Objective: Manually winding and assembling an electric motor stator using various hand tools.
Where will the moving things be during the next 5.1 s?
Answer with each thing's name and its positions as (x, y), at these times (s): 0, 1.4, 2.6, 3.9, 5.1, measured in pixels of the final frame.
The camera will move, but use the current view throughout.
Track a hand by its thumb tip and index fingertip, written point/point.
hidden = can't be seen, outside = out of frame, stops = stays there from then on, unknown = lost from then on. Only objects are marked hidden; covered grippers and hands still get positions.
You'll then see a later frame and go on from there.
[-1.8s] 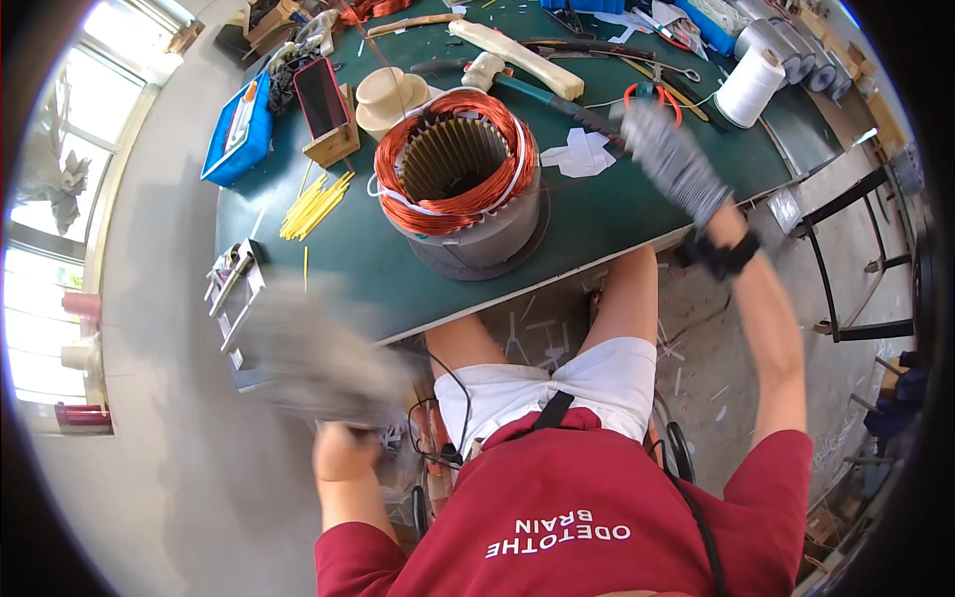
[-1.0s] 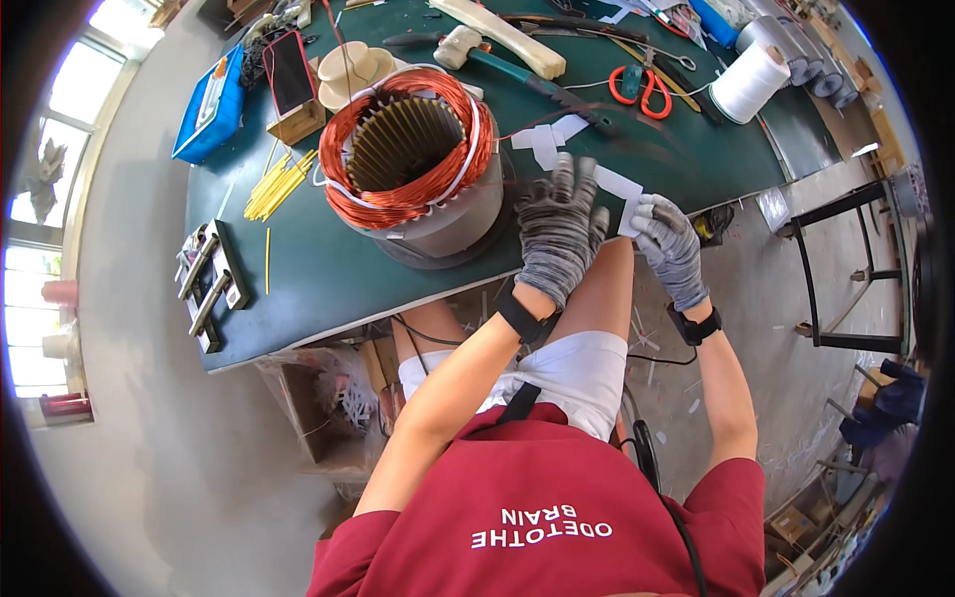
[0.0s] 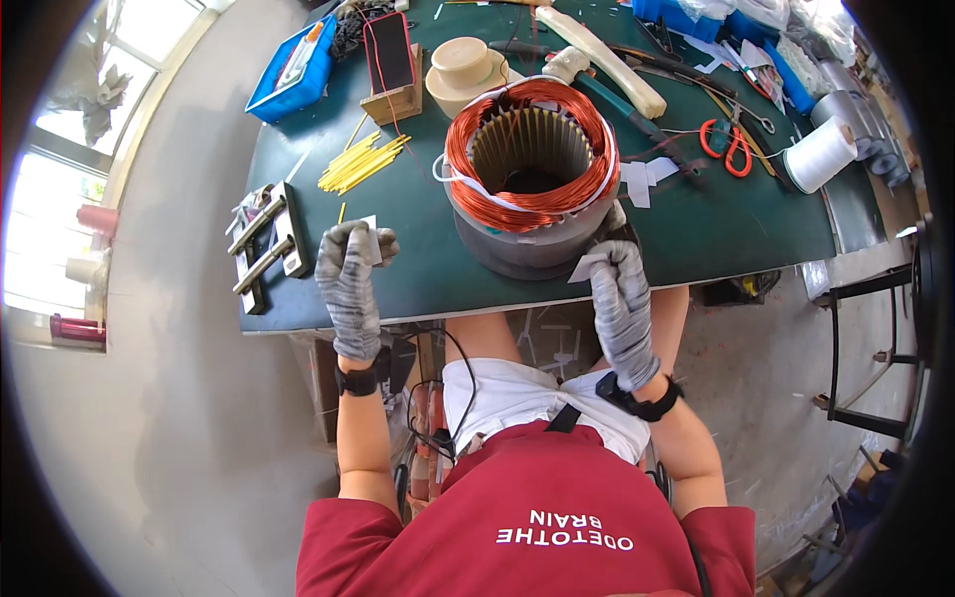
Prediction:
motor stator with copper windings: (531, 173) (544, 153) (539, 161) stops
white insulation paper piece: (588, 267) (619, 78) (590, 67) hidden hidden
white insulation paper piece: (369, 240) hidden hidden (527, 41) hidden
left hand: (355, 229)/(365, 225) (515, 69)/(521, 70) (529, 53)/(542, 55) (528, 76)/(555, 69) (509, 59)/(524, 52)
right hand: (598, 265)/(593, 260) (617, 64)/(617, 69) (598, 63)/(602, 61) (602, 97)/(600, 79) (545, 67)/(544, 56)

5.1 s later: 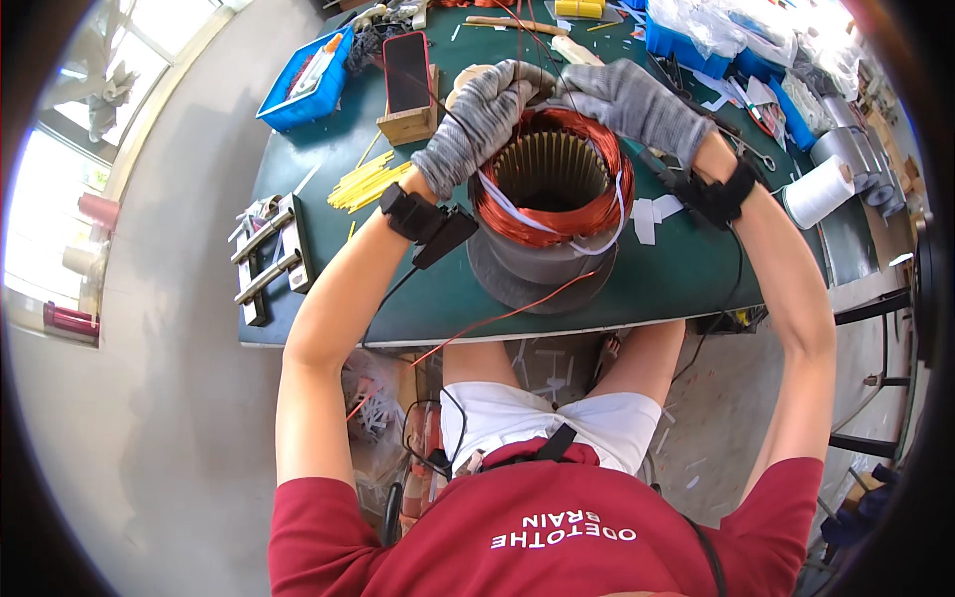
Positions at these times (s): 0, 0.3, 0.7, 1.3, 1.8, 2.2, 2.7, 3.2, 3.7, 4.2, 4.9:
motor stator with copper windings: (549, 191) (546, 193) (552, 189) (551, 190) (548, 188) (547, 183) (523, 201) (546, 187) (536, 189) (565, 171) (541, 187)
white insulation paper piece: hidden hidden hidden hidden (493, 79) (440, 120) (421, 194) (437, 196) (452, 198) (468, 200) hidden
left hand: (529, 93)/(543, 87) (539, 97)/(545, 96) (540, 102)/(548, 96) (531, 103)/(545, 98) (495, 85)/(471, 43) (430, 118)/(460, 94) (395, 196)/(425, 168) (576, 295)/(568, 283) (591, 287)/(592, 273) (452, 213)/(455, 215) (471, 133)/(467, 131)
right hand: (563, 103)/(562, 92) (564, 101)/(559, 94) (578, 101)/(572, 90) (571, 107)/(567, 99) (604, 129)/(581, 92) (586, 97)/(567, 80) (628, 117)/(603, 108) (596, 137)/(563, 106) (611, 148)/(591, 109) (609, 127)/(582, 109) (611, 102)/(580, 98)

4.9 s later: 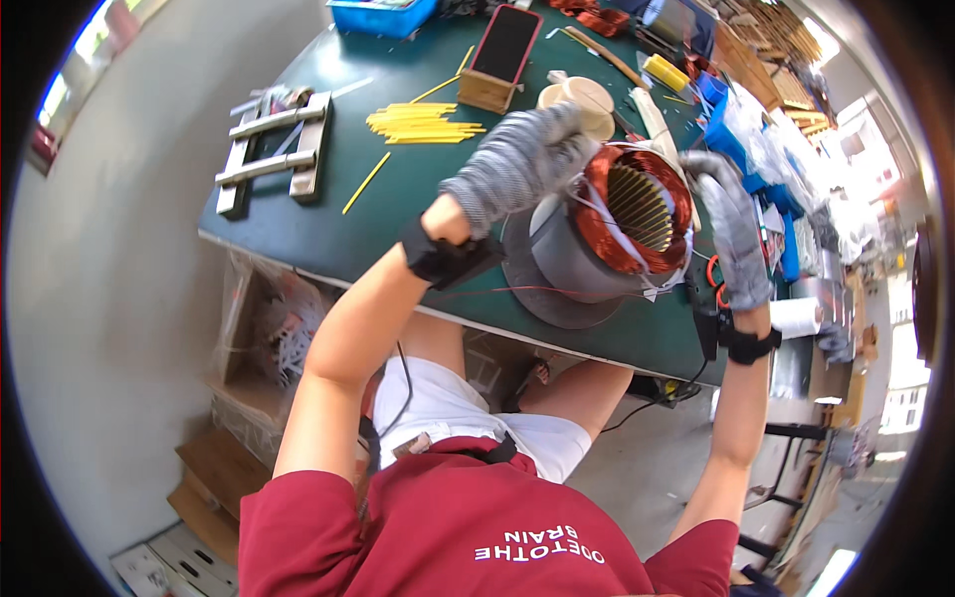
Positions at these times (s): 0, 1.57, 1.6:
left hand: (586, 139)/(579, 135) (578, 181)/(569, 184) (581, 180)/(570, 184)
right hand: (706, 186)/(683, 167) (655, 156)/(635, 153) (656, 155)/(636, 153)

